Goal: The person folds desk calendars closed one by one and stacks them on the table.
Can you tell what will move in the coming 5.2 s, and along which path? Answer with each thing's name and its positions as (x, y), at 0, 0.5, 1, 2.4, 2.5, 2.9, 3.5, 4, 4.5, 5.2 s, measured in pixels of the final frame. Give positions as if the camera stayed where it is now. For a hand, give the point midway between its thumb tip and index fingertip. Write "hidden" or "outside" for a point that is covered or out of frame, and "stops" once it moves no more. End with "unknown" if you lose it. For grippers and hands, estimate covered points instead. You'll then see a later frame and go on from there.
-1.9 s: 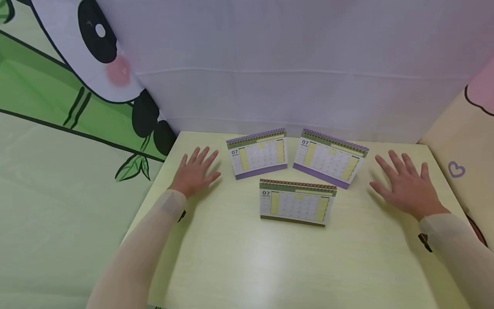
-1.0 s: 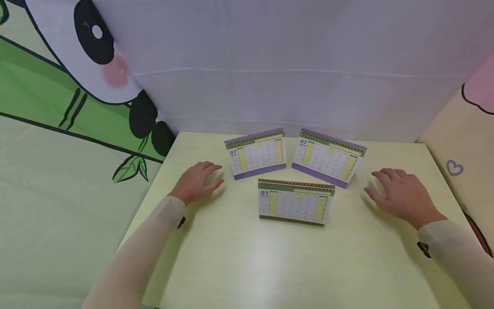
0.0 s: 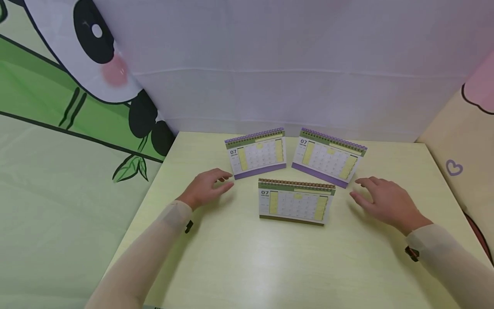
left hand: (227, 180) (232, 181) (239, 179) (248, 175) (248, 176) (250, 180) stops
right hand: (346, 189) (339, 190) (333, 186) (326, 183) (325, 183) (323, 186) (322, 188) (324, 188) (324, 186) (323, 179)

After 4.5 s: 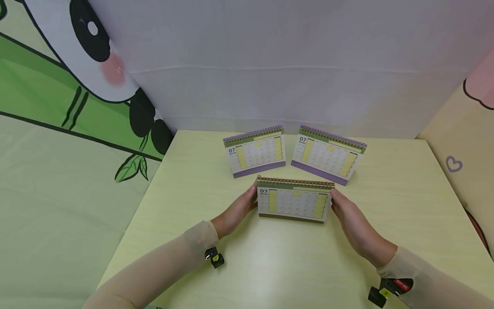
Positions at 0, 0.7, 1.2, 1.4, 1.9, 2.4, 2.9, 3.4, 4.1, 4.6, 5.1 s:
right hand: (323, 185) (322, 177) (323, 173) (324, 172) (326, 169) (328, 170) (330, 170) (332, 170) (336, 173) stops

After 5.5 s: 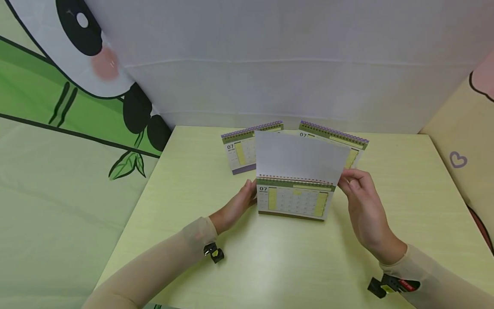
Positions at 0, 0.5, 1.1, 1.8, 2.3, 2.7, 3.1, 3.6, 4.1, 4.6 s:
desk calendar with brown base: (296, 191) (296, 192) (295, 197) (295, 198) (295, 198) (296, 197) (296, 198) (296, 200) (295, 202) (295, 204)
right hand: (339, 176) (339, 179) (335, 180) (333, 182) (333, 185) (334, 187) (332, 187) (331, 187) stops

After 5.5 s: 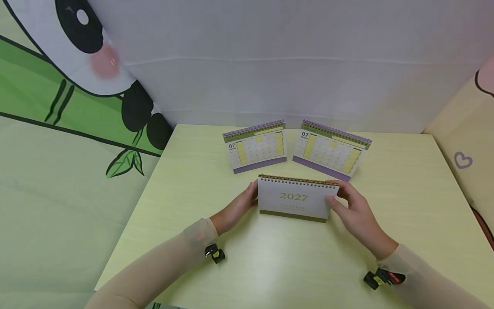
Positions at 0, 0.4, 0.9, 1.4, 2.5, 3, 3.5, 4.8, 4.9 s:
desk calendar with brown base: (296, 198) (297, 198) (296, 198) (297, 199) (300, 185) (302, 184) (304, 184) (303, 194) (303, 195)
left hand: (252, 178) (252, 178) (253, 179) (255, 180) (262, 185) (261, 186) (263, 191) (262, 203) (263, 203)
right hand: (318, 188) (314, 192) (315, 192) (316, 191) (319, 182) (321, 182) stops

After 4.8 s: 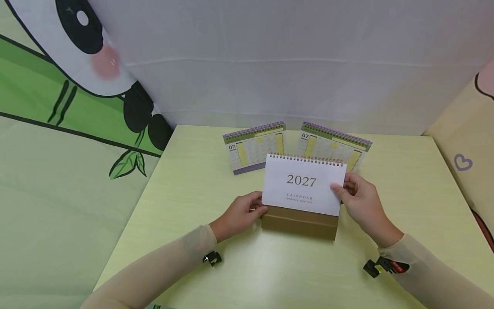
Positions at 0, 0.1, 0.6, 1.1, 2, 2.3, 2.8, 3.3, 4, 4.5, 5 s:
desk calendar with brown base: (303, 196) (303, 196) (303, 202) (301, 208) (299, 215) (298, 217) (296, 219) stops
left hand: (262, 204) (263, 205) (263, 210) (262, 213) (262, 220) (262, 217) (260, 213) stops
right hand: (324, 183) (324, 184) (323, 186) (321, 191) (318, 193) (317, 193) (316, 196) (315, 197) (314, 201) stops

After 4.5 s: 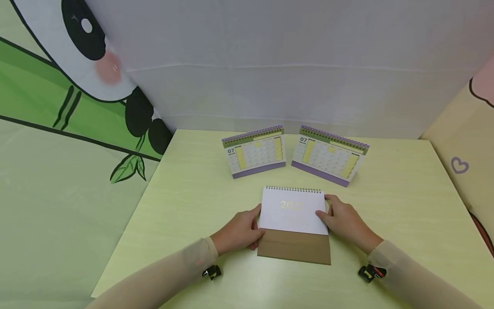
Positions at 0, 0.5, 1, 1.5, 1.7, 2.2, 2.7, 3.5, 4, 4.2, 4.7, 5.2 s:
left hand: (257, 217) (257, 217) (257, 218) (257, 203) (262, 200) (273, 209) (280, 213) (282, 218) stops
right hand: (312, 204) (312, 204) (313, 202) (314, 197) (311, 195) (294, 206) unknown

